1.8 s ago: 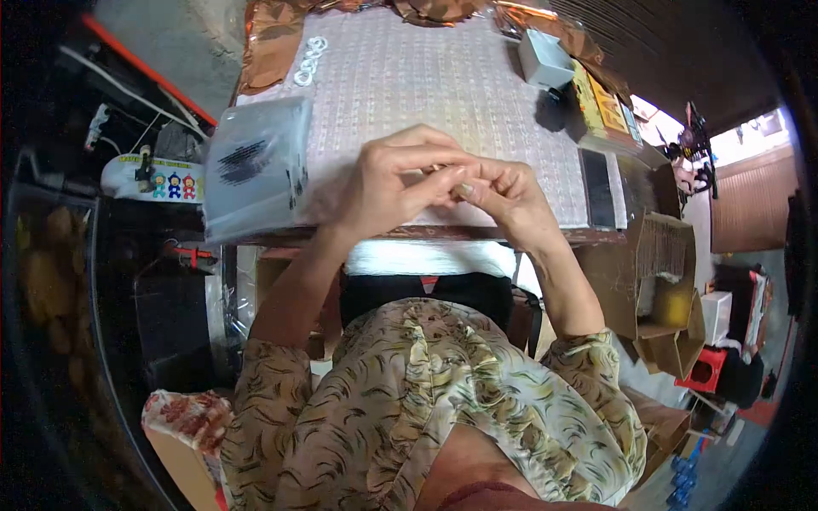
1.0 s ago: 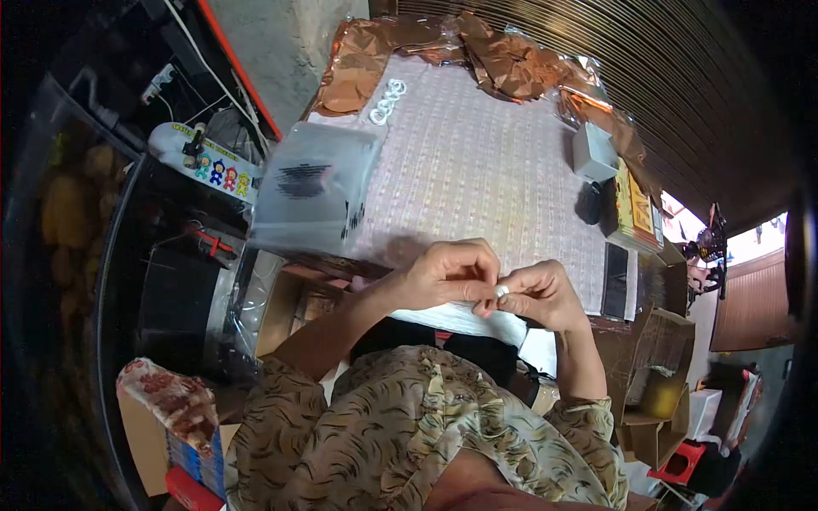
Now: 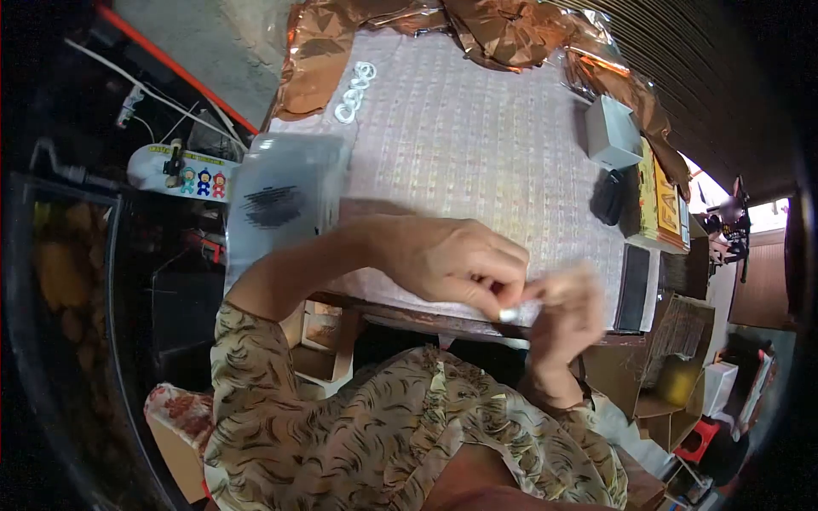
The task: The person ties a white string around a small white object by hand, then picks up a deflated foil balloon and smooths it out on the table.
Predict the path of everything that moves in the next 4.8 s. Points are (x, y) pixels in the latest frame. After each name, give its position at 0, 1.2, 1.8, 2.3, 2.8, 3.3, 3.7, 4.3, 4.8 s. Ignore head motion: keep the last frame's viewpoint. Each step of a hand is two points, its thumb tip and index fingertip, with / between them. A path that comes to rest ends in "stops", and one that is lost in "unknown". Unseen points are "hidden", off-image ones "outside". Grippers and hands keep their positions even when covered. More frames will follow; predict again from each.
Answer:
white string: hidden hidden hidden hidden (451, 346) (478, 360) (498, 326) (515, 330) (515, 357)
left hand: (493, 314)/(487, 299) (387, 189)/(398, 174) (443, 344)/(446, 337) (444, 335)/(443, 332) (443, 346)/(442, 342) (459, 360)/(463, 360) (489, 323)/(488, 323) (508, 316)/(514, 319) (500, 333)/(498, 341)
right hand: (580, 306)/(573, 271) (620, 447)/(630, 434) (590, 475)/(597, 457) (503, 355)/(497, 344) (461, 355)/(461, 346) (496, 363)/(496, 360) (498, 339)/(497, 317) (544, 327)/(523, 326) (526, 371)/(511, 376)

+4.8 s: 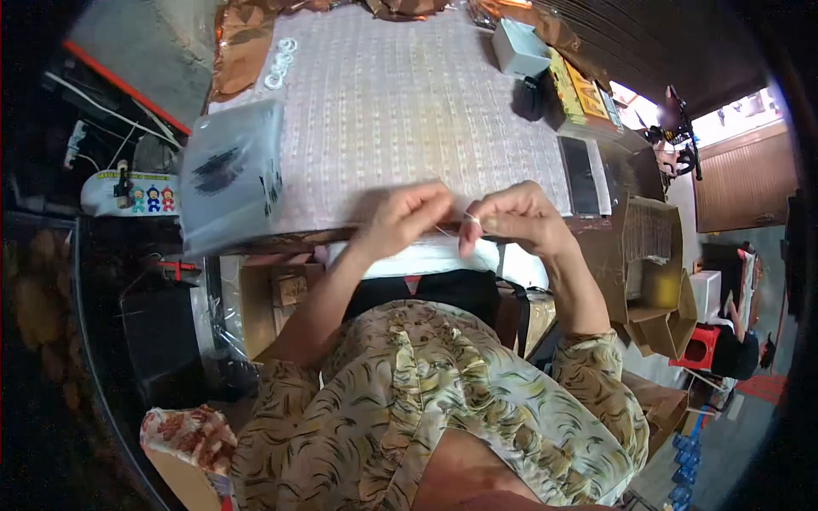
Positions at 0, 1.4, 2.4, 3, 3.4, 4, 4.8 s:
white string: (469, 218) (473, 126) (432, 138) (415, 142) (419, 169) (428, 189) (433, 217)
left hand: (447, 202)/(449, 217) (435, 162)/(439, 185) (411, 133)/(420, 151) (411, 148)/(403, 169) (405, 164)/(406, 173) (419, 200)/(418, 185) (422, 225)/(416, 211)
right hand: (482, 219)/(470, 234) (495, 180)/(459, 139) (438, 165)/(432, 153) (424, 163)/(419, 159) (423, 180)/(413, 191) (430, 206)/(417, 206) (442, 226)/(429, 224)

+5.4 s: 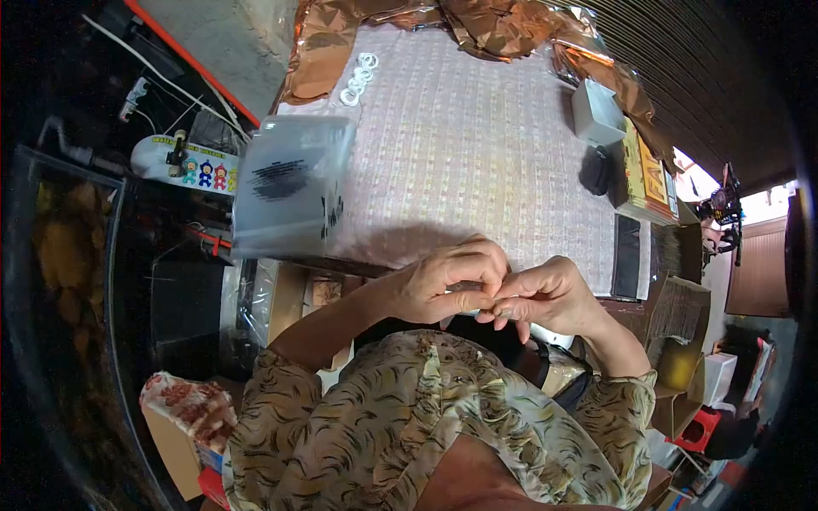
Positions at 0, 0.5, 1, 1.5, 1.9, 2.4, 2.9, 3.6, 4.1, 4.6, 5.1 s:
white string: (492, 304) (508, 297) (413, 118) (382, 70) stops
white string: hidden hidden hidden hidden hidden hidden hidden hidden (438, 310) (435, 315) (490, 283)
left hand: (491, 309)/(485, 299) (499, 301)/(500, 285) (413, 132)/(406, 129) (381, 79)/(376, 71) (371, 82)/(367, 67) (423, 311)/(426, 306) (425, 314)/(429, 309) (426, 315)/(430, 311) (426, 310)/(427, 307) (430, 315)/(437, 310) (479, 278)/(479, 276)
right hand: (501, 310)/(487, 308) (518, 297)/(504, 298) (576, 245)/(579, 210) (534, 247)/(526, 241) (540, 292)/(530, 287) (514, 330)/(513, 317) (505, 324)/(505, 314) (457, 316)/(456, 310) (454, 317)/(449, 309) (445, 324)/(444, 318) (512, 279)/(506, 269)

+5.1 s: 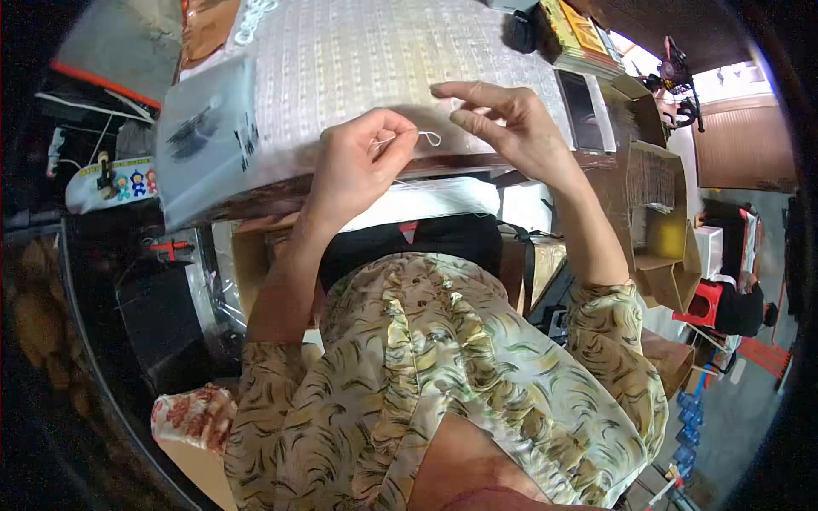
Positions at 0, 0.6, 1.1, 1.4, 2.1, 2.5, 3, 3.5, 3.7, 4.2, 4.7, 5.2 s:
white string: (426, 137) (474, 84) (468, 72) (469, 101) outside (404, 95) (401, 10) (383, 80) (373, 28) (384, 68) (393, 78) (410, 107)
left hand: (411, 134)/(411, 132) (446, 109)/(455, 121) (443, 111)/(444, 131) (403, 88)/(406, 110) (381, 58)/(390, 84) (363, 47)/(380, 72) (366, 48)/(378, 70) (351, 51)/(363, 68) (374, 58)/(378, 78) (375, 81)/(381, 99) (385, 81)/(389, 73) (402, 109)/(397, 111)
right hand: (451, 125)/(440, 118) (481, 67)/(455, 72) (472, 84)/(448, 88) (490, 122)/(451, 110) (447, 53)/(408, 7) (453, 103)/(407, 67) (433, 75)/(395, 42) (411, 93)/(375, 81) (401, 55)/(374, 27) (391, 71)/(385, 94) (396, 89)/(383, 102) (419, 118)/(407, 124)

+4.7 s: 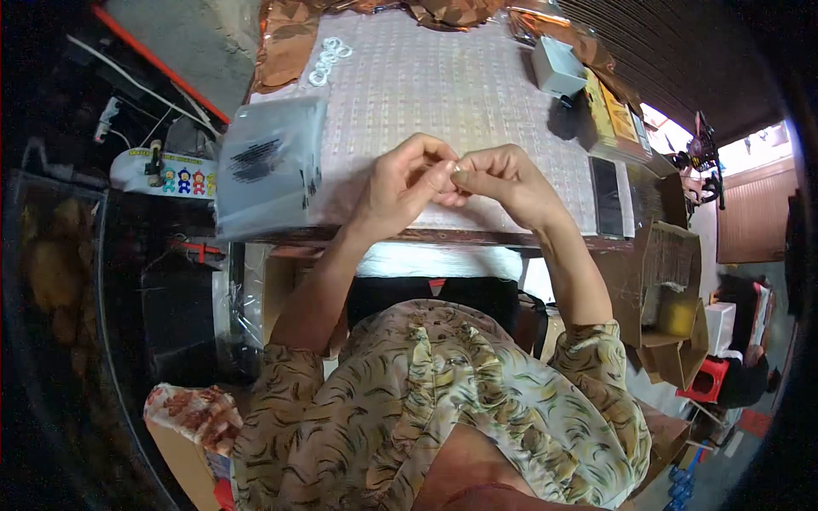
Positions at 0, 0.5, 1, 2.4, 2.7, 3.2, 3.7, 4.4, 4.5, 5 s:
white string: (455, 167) (467, 199) (472, 209) hidden hidden hidden hidden hidden hidden hidden
white string: hidden hidden hidden hidden hidden hidden (435, 263) (433, 263) (430, 258) (469, 222)
left hand: (449, 169)/(453, 161) (460, 199)/(456, 199) (454, 213)/(458, 202) (334, 97)/(333, 87) (410, 285)/(411, 283) (428, 265)/(429, 259) (425, 264)/(426, 261) (421, 269)/(421, 265) (418, 274)/(418, 262) (461, 242)/(460, 217)
right hand: (457, 178)/(444, 186) (472, 210)/(462, 211) (480, 215)/(469, 221) (530, 222)/(520, 221) (511, 276)/(508, 266) (507, 278)/(504, 267) (452, 266)/(448, 260) (445, 266)/(446, 261) (445, 268)/(445, 261) (488, 214)/(483, 218)

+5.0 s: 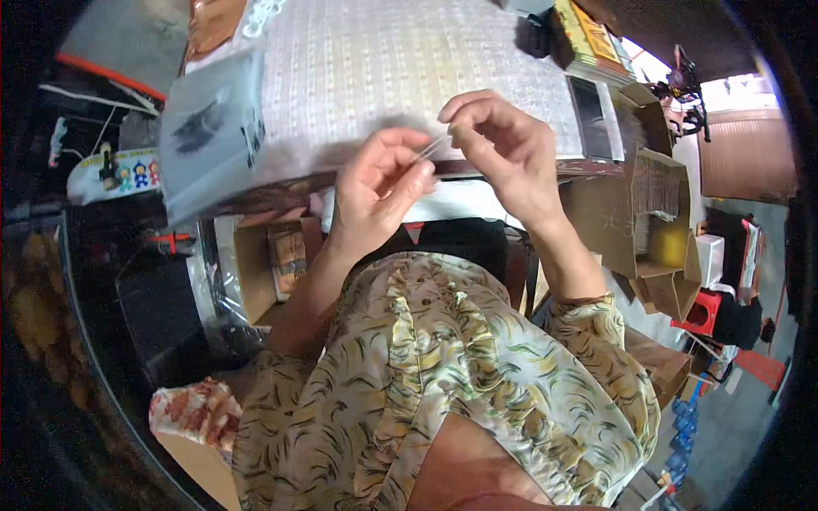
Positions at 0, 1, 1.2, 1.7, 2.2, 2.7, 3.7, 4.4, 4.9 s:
white string: (435, 146) (484, 127) (479, 149) (475, 116) (506, 91) (461, 188) (411, 26) (407, 89) (420, 70)
left hand: (428, 172)/(423, 142) (482, 172)/(486, 188) (469, 160)/(467, 182) (452, 142)/(456, 164) (438, 127)/(440, 148) (411, 118)/(422, 141) (391, 68)/(405, 88) (396, 88)/(392, 109) (395, 95)/(400, 83)
right hand: (457, 133)/(452, 138) (510, 131)/(489, 130) (495, 150)/(483, 143) (512, 119)/(487, 104) (525, 160)/(479, 103) (501, 189)/(449, 144) (433, 76)/(399, 56) (414, 98)/(413, 104) (423, 74)/(415, 99)

